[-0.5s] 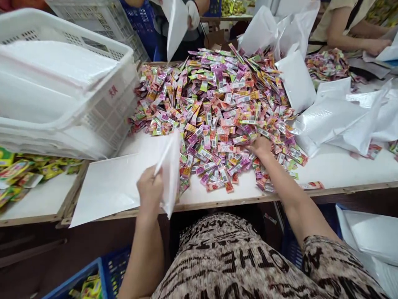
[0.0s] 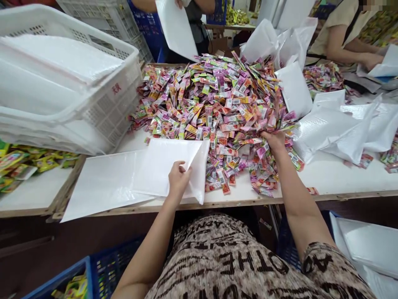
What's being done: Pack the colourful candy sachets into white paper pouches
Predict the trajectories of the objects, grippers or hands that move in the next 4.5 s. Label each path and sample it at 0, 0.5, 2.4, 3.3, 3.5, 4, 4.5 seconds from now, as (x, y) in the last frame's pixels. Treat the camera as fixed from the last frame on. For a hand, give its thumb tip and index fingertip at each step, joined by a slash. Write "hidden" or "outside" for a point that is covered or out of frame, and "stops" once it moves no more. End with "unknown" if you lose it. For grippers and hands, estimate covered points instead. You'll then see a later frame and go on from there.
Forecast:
white paper pouch: (173, 169) (162, 166) (166, 127) (194, 146) (193, 142) (196, 128) (212, 127)
handful of candy sachets: (264, 133) (211, 157) hidden hidden (211, 128) (197, 127) (196, 137)
left hand: (191, 167)/(187, 162) (187, 153)/(188, 155) (203, 160)/(198, 166) (183, 131)/(193, 114) (187, 130)/(197, 112) (182, 137)/(196, 124) (187, 136)/(191, 114)
right hand: (263, 131)/(264, 127) (215, 160)/(217, 155) unknown

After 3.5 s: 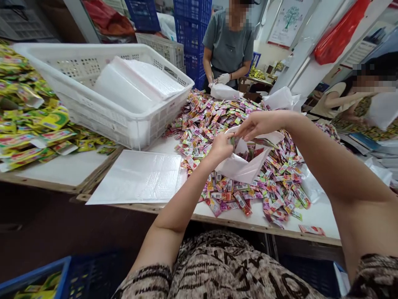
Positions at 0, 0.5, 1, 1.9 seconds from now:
white paper pouch: (243, 159) (243, 151) (244, 153) (244, 154)
handful of candy sachets: (248, 152) (236, 148) (238, 156) (239, 158)
left hand: (228, 149)/(238, 138) (224, 153)/(235, 146) (233, 154)/(239, 139) (230, 155)/(236, 142)
right hand: (244, 142)/(236, 141) (274, 140)/(271, 135) (272, 206)/(284, 184) (283, 166)/(287, 166)

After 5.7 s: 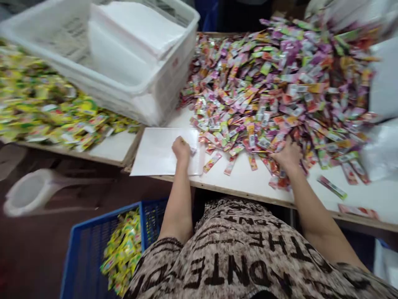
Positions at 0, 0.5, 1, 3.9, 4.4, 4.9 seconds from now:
white paper pouch: (163, 151) (169, 153) (167, 141) hidden (273, 161) (293, 156)
handful of candy sachets: hidden (293, 142) (320, 149) hidden hidden hidden
left hand: (192, 138)/(191, 138) (200, 157)/(196, 153) (177, 141)/(173, 136) (253, 157)/(258, 145) (245, 122)/(253, 122) (256, 118)/(257, 123)
right hand: (268, 153)/(289, 137) (281, 148)/(294, 140) (309, 145)/(307, 145) unknown

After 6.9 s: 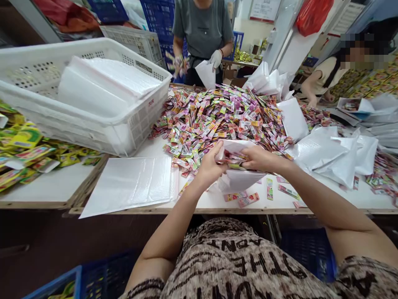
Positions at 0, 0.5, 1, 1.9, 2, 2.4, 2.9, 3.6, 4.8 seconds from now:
white paper pouch: (239, 170) (236, 173) (229, 167) (313, 101) hidden hidden hidden hidden (308, 112)
pile of colourful candy sachets: (221, 125) (221, 125) (221, 125) (221, 125) (221, 125) (221, 125) (221, 125) (219, 120) (240, 124)
left hand: (228, 167)/(231, 141) (230, 170)/(232, 144) (222, 165)/(220, 146) (194, 178)/(193, 175) (190, 178)/(192, 172) (124, 118)/(128, 120) (153, 176)/(153, 173) (152, 184)/(154, 176) (197, 165)/(193, 160)
right hand: (240, 166)/(239, 165) (232, 174)/(234, 170) (269, 155)/(271, 136) (303, 114)/(310, 106) (268, 141)/(271, 129) (246, 169)/(248, 161) unknown

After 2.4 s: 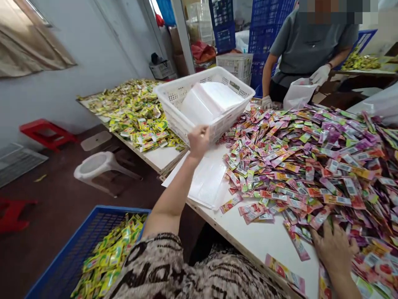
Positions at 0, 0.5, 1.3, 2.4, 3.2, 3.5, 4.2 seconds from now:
white paper pouch: (202, 179) (190, 171) stops
pile of colourful candy sachets: (311, 170) (311, 170) (308, 157) (294, 158) (295, 166) (300, 167) (296, 178)
left hand: (208, 128)/(210, 129) (207, 176)/(208, 172) (204, 182)/(208, 175) (248, 187)/(245, 179) (280, 203)/(271, 188) (280, 182)/(279, 185) (271, 167)/(268, 169)

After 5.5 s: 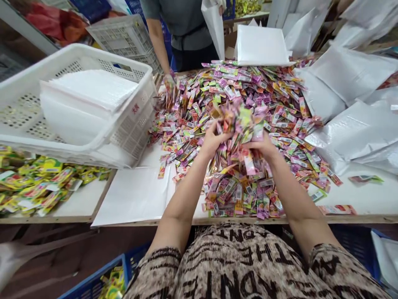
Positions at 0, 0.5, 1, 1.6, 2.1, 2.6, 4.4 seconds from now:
pile of colourful candy sachets: (239, 137) (233, 142) (237, 141) (237, 146) (242, 139) (236, 139) (231, 124)
left hand: (233, 133)/(228, 122) (203, 116)/(199, 117) (230, 116)/(227, 109) (201, 125)/(198, 128) (218, 112)/(217, 116) (227, 128)/(227, 115) (220, 157)/(211, 148)
right hand: (241, 145)/(245, 133) (273, 111)/(277, 109) (240, 125)/(241, 115) (276, 124)/(278, 125) unknown

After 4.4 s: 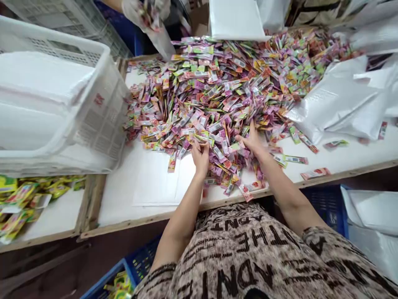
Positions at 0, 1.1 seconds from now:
pile of colourful candy sachets: (215, 108) (227, 106)
left hand: (208, 143)/(198, 136) (200, 177)/(202, 171)
right hand: (232, 138)/(249, 122) (232, 138)/(241, 125)

